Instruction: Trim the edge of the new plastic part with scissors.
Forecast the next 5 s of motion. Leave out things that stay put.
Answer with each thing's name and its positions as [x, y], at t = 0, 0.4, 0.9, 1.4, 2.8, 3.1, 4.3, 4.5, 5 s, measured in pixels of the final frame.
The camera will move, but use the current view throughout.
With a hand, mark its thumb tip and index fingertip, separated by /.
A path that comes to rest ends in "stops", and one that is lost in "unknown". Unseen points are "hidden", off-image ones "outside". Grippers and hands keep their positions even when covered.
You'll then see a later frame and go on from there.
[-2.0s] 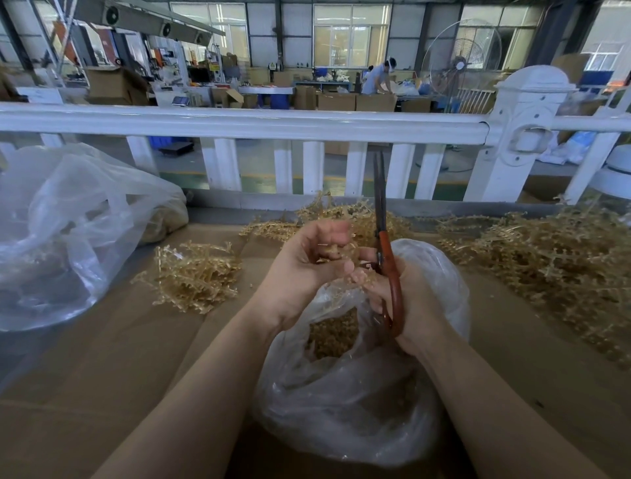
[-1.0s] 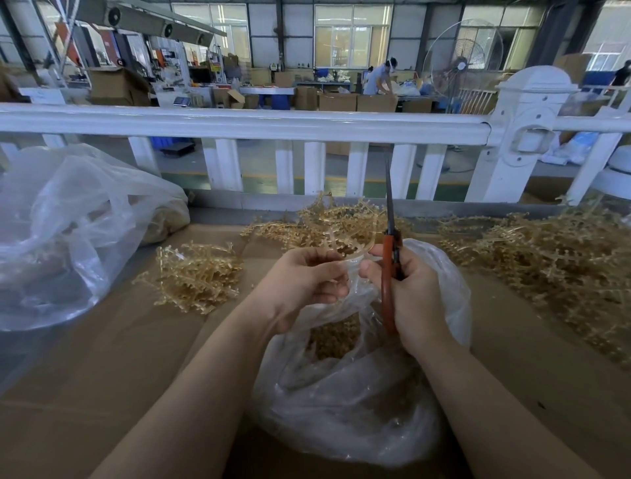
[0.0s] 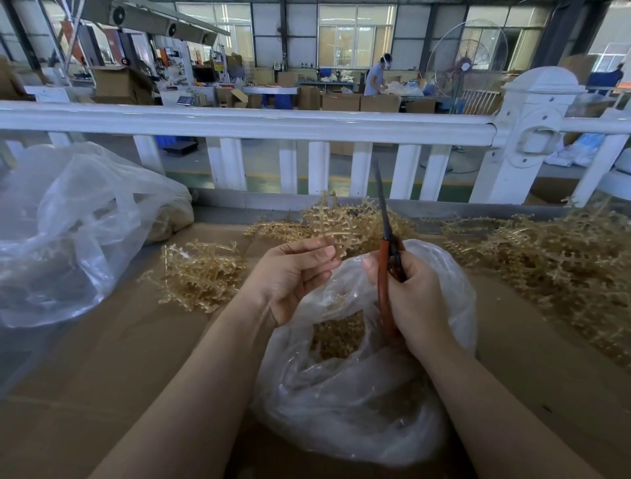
red-handled scissors: [387, 245] [371, 253] [357, 265] [356, 263] [356, 262] [356, 264] [355, 264] [355, 262] [383, 247]
gold plastic sprig: [339, 231] [330, 224] [320, 212] [319, 208] [317, 213] [316, 213] [314, 216] [315, 216] [340, 235]
left hand: [336, 254]/[334, 243] [331, 248]/[325, 235] [323, 240]/[322, 222] [321, 236]/[317, 219] [319, 241]/[312, 218] [317, 241]/[309, 218] [322, 246]/[306, 218] [322, 245]/[305, 218] [350, 264]/[337, 239]
right hand: [365, 257]/[369, 260] [346, 271]/[362, 274] [334, 286]/[358, 273] [336, 287]/[359, 273] [338, 286]/[363, 280] [338, 286]/[358, 274] [337, 287]/[366, 288] [337, 285]/[370, 291] [358, 261]/[367, 283]

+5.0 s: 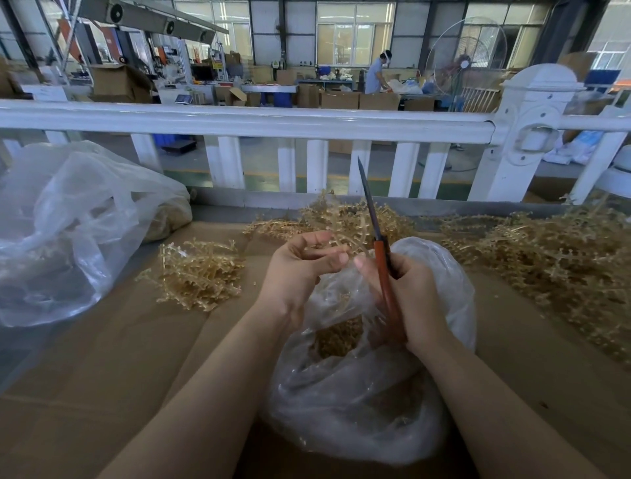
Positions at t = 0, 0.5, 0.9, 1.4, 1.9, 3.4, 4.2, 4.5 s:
red-handled scissors: [381, 245] [376, 247] [364, 252] [360, 258] [360, 258] [357, 256] [376, 246] [379, 246]
gold plastic sprig: [337, 233] [341, 235] [330, 227] [318, 212] [314, 213] [308, 212] [334, 229] [337, 234]
left hand: [348, 261]/[334, 237] [351, 254]/[351, 251] [329, 238]/[332, 246] [319, 227]/[329, 237] [318, 234]/[327, 232] [318, 230]/[322, 232] [339, 249]/[342, 248] [348, 260]/[346, 258]
right hand: [356, 259]/[364, 280] [356, 262]/[359, 273] [345, 271]/[354, 270] [339, 277]/[363, 275] [338, 275]/[376, 281] [342, 278]/[375, 280] [355, 258]/[359, 281] [354, 262]/[356, 272]

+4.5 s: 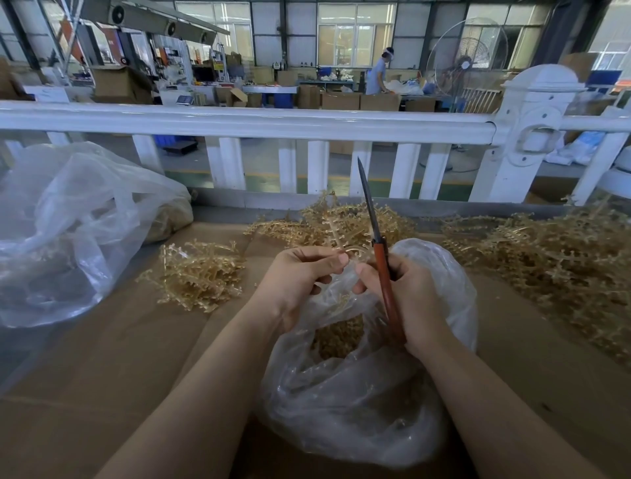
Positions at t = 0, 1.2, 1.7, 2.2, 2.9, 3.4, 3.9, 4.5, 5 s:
red-handled scissors: [381, 247] [358, 263] [360, 263] [361, 264] [361, 263] [361, 263] [379, 251] [388, 244] [364, 257]
gold plastic sprig: [339, 235] [325, 229] [326, 229] [325, 228] [326, 233] [328, 233] [336, 237] [349, 247] [324, 234]
left hand: [350, 261]/[348, 260] [323, 254]/[325, 246] [328, 250]/[326, 244] [328, 250]/[328, 249] [331, 254]/[329, 252] [330, 253]/[328, 251] [332, 250]/[333, 251] [348, 257]/[348, 262] [324, 243]/[321, 244]
right hand: [356, 264]/[358, 273] [334, 284]/[368, 281] [336, 281]/[372, 281] [340, 279]/[372, 280] [339, 281]/[374, 281] [340, 280]/[374, 279] [364, 262]/[369, 278] [364, 256]/[368, 274] [338, 276]/[374, 267]

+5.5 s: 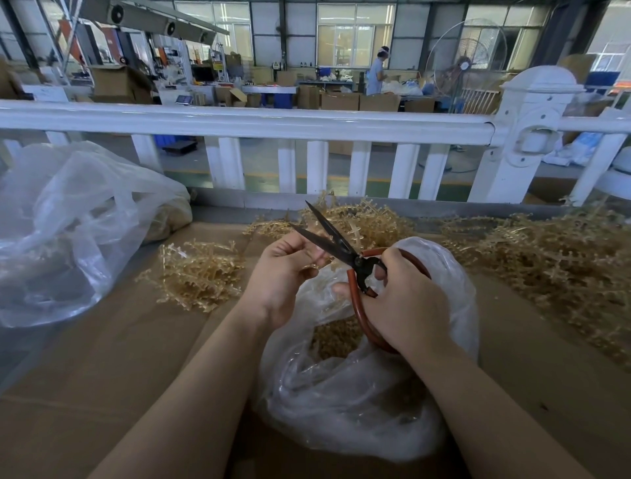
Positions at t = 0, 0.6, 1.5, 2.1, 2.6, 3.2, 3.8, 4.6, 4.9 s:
red-handled scissors: [359, 263] [358, 264] [359, 265] [359, 264] [374, 252] [398, 239] [403, 235] [442, 233] [415, 233]
gold plastic sprig: [331, 247] [331, 249] [336, 260] [335, 260] [332, 261] [344, 258] [349, 266] [363, 264] [355, 236]
left hand: [321, 252]/[326, 249] [323, 250]/[327, 249] [319, 253]/[329, 253] [319, 251]/[325, 253] [309, 246]/[318, 244] [311, 242]/[316, 240] [343, 281]/[320, 256] [380, 283]/[349, 314] [360, 256]/[364, 259]
right hand: [333, 285]/[374, 278] [335, 285]/[376, 282] [335, 283]/[376, 280] [337, 282]/[373, 280] [347, 269]/[376, 276] [363, 256]/[374, 262] [365, 261]/[382, 260] [389, 246]/[410, 249] [371, 254]/[389, 256]

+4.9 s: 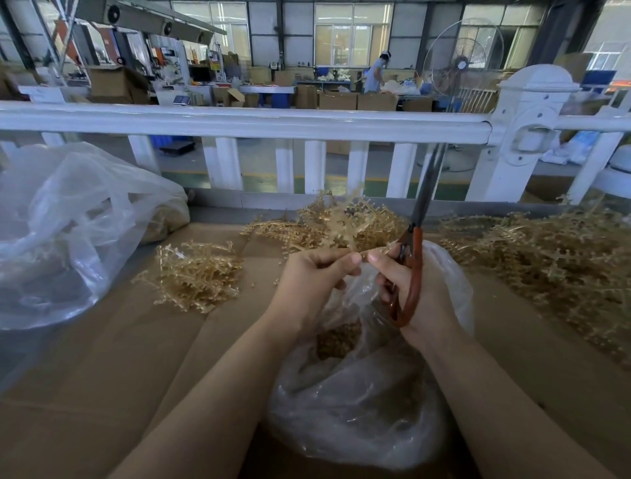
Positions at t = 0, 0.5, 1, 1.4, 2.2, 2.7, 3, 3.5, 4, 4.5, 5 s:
red-handled scissors: [413, 232] [394, 237] [398, 235] [364, 255] [358, 261] stops
gold plastic sprig: [353, 235] [334, 229] [330, 237] [296, 217] [292, 218] [289, 217] [296, 218] [296, 213] stops
left hand: [358, 255]/[362, 258] [341, 240]/[338, 254] [353, 263]/[353, 261] [318, 240]/[323, 231] [317, 236]/[324, 231] [312, 237]/[317, 233] [316, 243]/[324, 242] [314, 241]/[323, 244] [316, 242]/[320, 243] stops
right hand: [369, 253]/[387, 255] [354, 265]/[371, 263] [358, 258]/[374, 261] [338, 275]/[368, 272] [336, 284]/[373, 282] [335, 284]/[376, 285] [336, 278]/[378, 279] [334, 279]/[378, 277] [334, 279]/[379, 281] stops

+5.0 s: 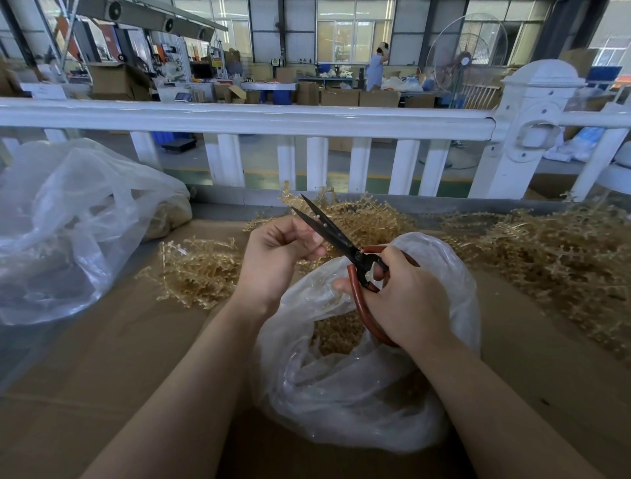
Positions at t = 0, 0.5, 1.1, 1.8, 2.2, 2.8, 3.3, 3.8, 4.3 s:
red-handled scissors: [358, 258] [360, 257] [360, 257] [379, 242] [377, 243] [361, 255] stops
gold plastic sprig: [298, 205] [300, 207] [302, 204] [335, 227] [331, 217] [314, 211] [311, 207] stops
left hand: [318, 239]/[324, 235] [318, 244]/[323, 241] [325, 243]/[327, 241] [355, 262]/[355, 255] [334, 238]/[339, 246] [318, 236]/[328, 242] [318, 229]/[322, 239] [318, 228]/[325, 232] [318, 227]/[325, 231]
right hand: [336, 280]/[379, 280] [339, 277]/[380, 276] [336, 278]/[381, 283] [358, 263]/[355, 265] [353, 257]/[361, 260] [335, 275]/[374, 273] [341, 273]/[377, 275] [339, 272]/[378, 276] [340, 271]/[382, 277]

